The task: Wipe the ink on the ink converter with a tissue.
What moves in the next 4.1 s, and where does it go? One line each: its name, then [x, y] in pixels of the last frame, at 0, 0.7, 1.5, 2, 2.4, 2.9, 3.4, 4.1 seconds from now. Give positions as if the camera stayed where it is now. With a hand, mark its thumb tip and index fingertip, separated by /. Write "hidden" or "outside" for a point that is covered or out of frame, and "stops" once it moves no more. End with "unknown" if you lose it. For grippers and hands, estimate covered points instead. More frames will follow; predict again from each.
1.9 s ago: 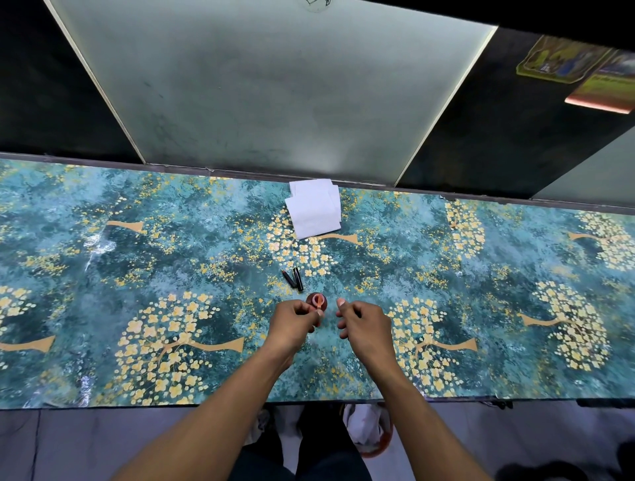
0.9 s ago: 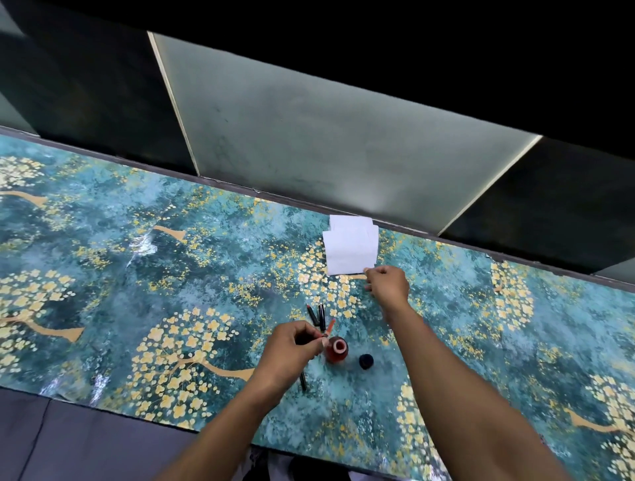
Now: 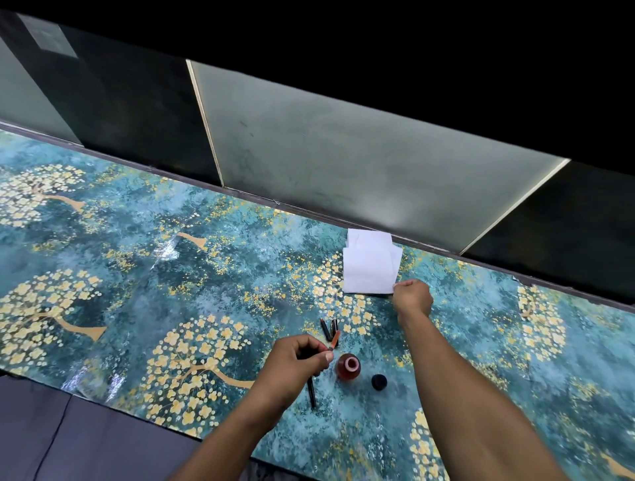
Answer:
orange ink converter: [334, 342] [330, 340] [347, 328] [339, 329] [343, 315] [348, 313] [351, 308] [360, 275]
white tissue for wiping: [368, 271] [360, 270] [363, 306] [370, 274] [377, 266] [392, 292] [386, 295] [366, 289]
spare white tissue: hidden hidden hidden hidden [399, 242] [404, 254] [400, 267] hidden
left hand: [332, 354]/[329, 360] [327, 353]/[324, 358] [345, 336]/[344, 340] [336, 340]/[336, 345] [341, 327]/[340, 332] [346, 326]/[345, 330] [348, 321]/[348, 323] [359, 292]/[355, 289]
right hand: [401, 289]/[399, 286] [385, 270]/[384, 271] [396, 296]/[395, 298] [398, 277]/[398, 278] [396, 278]/[399, 270] [429, 259]/[426, 289] [417, 276]/[423, 275] [384, 278]/[368, 291]

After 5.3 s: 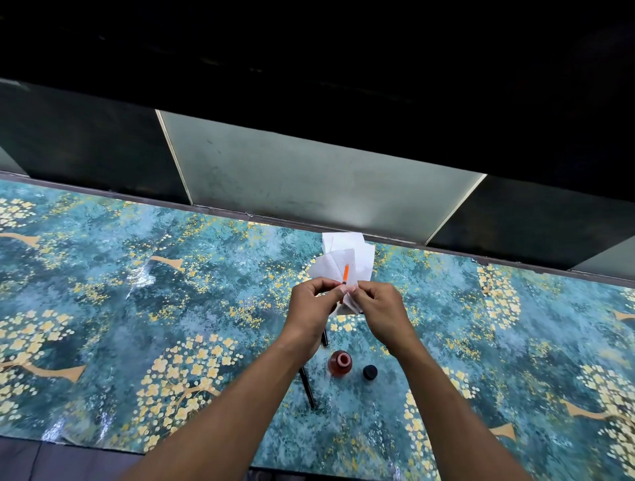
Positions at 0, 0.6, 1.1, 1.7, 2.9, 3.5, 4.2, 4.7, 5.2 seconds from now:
orange ink converter: [345, 275] [316, 271] [317, 274] [338, 307] [349, 320] [349, 324] [351, 326] [352, 327] [336, 323]
white tissue for wiping: [336, 275] [329, 275] [333, 276] [344, 297] [355, 328] [358, 328] [343, 351] [352, 346] [378, 326]
spare white tissue: hidden [360, 233] [346, 256] stops
left hand: [349, 288]/[348, 289] [317, 284]/[317, 284] [319, 288]/[318, 288] [334, 319]/[332, 321] [338, 330]/[340, 331] [340, 331]/[341, 336] [343, 337]/[342, 341] [346, 337]/[345, 345] [328, 335]/[328, 338]
right hand: [350, 286]/[348, 303] [366, 246]/[359, 248] [347, 260]/[341, 269] [359, 275]/[337, 289] [367, 307]/[349, 306] [364, 320]/[347, 312] [338, 328]/[332, 325] [359, 312]/[354, 313] [381, 321]/[380, 306]

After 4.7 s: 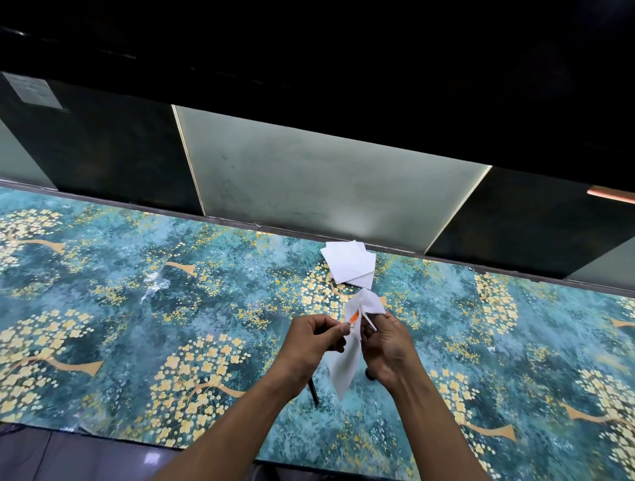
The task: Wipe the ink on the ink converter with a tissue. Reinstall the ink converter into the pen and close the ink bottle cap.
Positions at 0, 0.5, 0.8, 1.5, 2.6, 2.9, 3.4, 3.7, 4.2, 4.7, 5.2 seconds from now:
orange ink converter: [353, 319] [338, 316] [325, 321] [309, 336] [314, 336] [313, 337] [316, 342] [308, 344] [277, 351] [274, 345] [290, 324]
white tissue for wiping: [353, 335] [377, 321] [402, 327] [407, 359] [403, 355] [405, 350] [394, 333] [389, 328] [396, 339] stops
black pen barrel: [314, 393] [314, 393] [314, 393] [314, 393] [314, 393] [314, 393] [314, 393] [314, 393] [305, 370] [302, 370] [307, 350]
left hand: [348, 327]/[346, 335] [332, 326]/[331, 329] [319, 334]/[320, 338] [305, 350]/[307, 353] [311, 349]/[314, 352] [308, 350]/[312, 354] [312, 354]/[315, 358] [305, 357]/[308, 362] [278, 362]/[280, 364] [277, 349]/[278, 351] [296, 332]/[297, 333]
right hand: [360, 306]/[355, 307] [381, 316]/[379, 303] [412, 334]/[412, 327] [413, 356]/[413, 345] [405, 351]/[427, 351] [419, 357]/[421, 348] [392, 354]/[382, 347] [379, 332]/[380, 329] [301, 373]/[307, 371] [301, 374]/[305, 372] [306, 353]/[309, 351]

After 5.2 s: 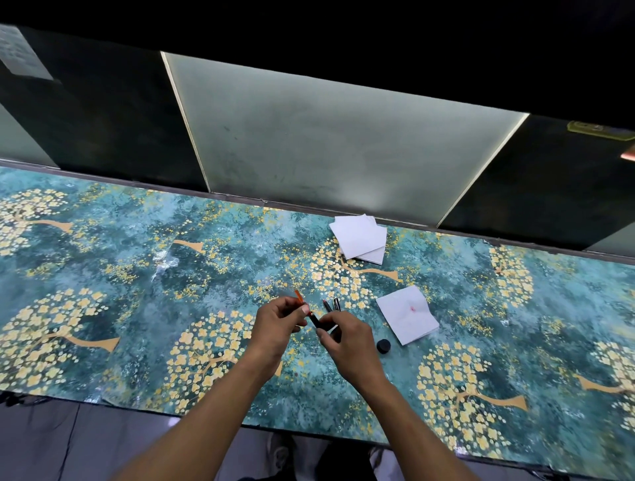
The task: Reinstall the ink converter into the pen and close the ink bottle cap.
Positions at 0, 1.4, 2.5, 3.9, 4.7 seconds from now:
black pen barrel: [319, 325] [277, 332] [303, 333] [313, 338] [314, 336]
left hand: [307, 308]/[308, 309] [277, 329]/[285, 320] [304, 324]/[311, 319] [316, 325]/[323, 320] [317, 325]/[322, 321]
right hand: [318, 329]/[320, 326] [326, 300]/[331, 300] [325, 296]/[329, 300] [329, 304]/[326, 304] [328, 301]/[338, 310]

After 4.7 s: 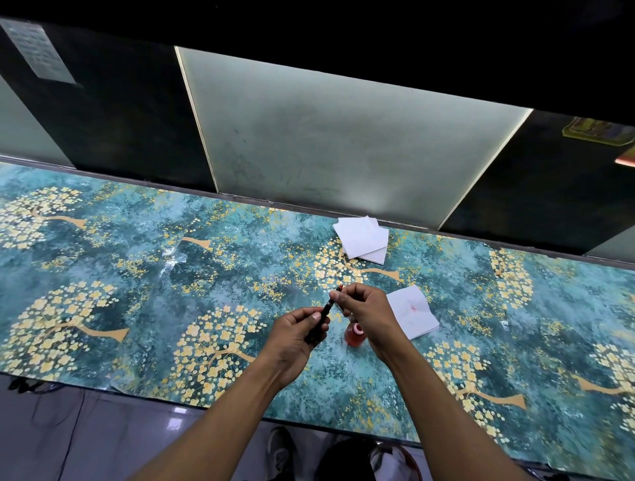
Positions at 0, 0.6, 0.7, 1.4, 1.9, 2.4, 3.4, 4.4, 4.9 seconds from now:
black pen barrel: [317, 327] [301, 324] [296, 324] [307, 325] [325, 324] [329, 332] [321, 338] hidden hidden
black pen nib section: [330, 303] [311, 294] [305, 295] [319, 294] [337, 297] hidden hidden hidden hidden
black pen cap with clip: [341, 304] [341, 304] [341, 304] [335, 279] [346, 276] [339, 295] [325, 309] [329, 306] [329, 306]
black ink bottle cap: [383, 342] [383, 342] [383, 342] [383, 342] [383, 342] [383, 342] [383, 342] [362, 324] [361, 325]
left hand: [320, 317]/[325, 313] [301, 324]/[305, 316] [296, 325]/[300, 316] [312, 322]/[313, 314] [328, 325]/[329, 318] [333, 325]/[333, 319] [325, 329]/[319, 325] [357, 337]/[361, 321] [357, 339]/[360, 324]
right hand: [331, 294]/[341, 302] [340, 270]/[346, 284] [335, 280]/[346, 288] [335, 270]/[338, 276] [351, 268]/[349, 272] [344, 285]/[343, 290] [381, 344]/[384, 336] [356, 327]/[364, 321] [358, 330]/[359, 320]

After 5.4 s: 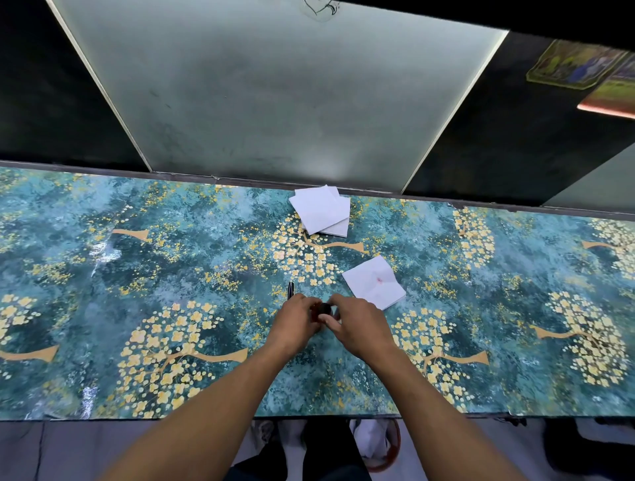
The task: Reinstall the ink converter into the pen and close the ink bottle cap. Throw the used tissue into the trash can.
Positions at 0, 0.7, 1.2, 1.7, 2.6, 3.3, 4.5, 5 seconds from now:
white tissue for wiping: [375, 283] [375, 283] [375, 283] [375, 283] [375, 283] [379, 284] [411, 404] outside
left hand: [323, 322]/[323, 302] [320, 320]/[324, 306] [323, 322]/[321, 305] [321, 322]/[321, 304] [318, 322]/[322, 304] [322, 335]/[308, 307] [342, 427]/[327, 390] outside/[368, 450]
right hand: [321, 315]/[329, 305] [317, 312]/[332, 300] [323, 323]/[320, 296] [320, 317]/[322, 302] [321, 313]/[332, 306] [379, 296]/[399, 276] [404, 402]/[414, 389] outside

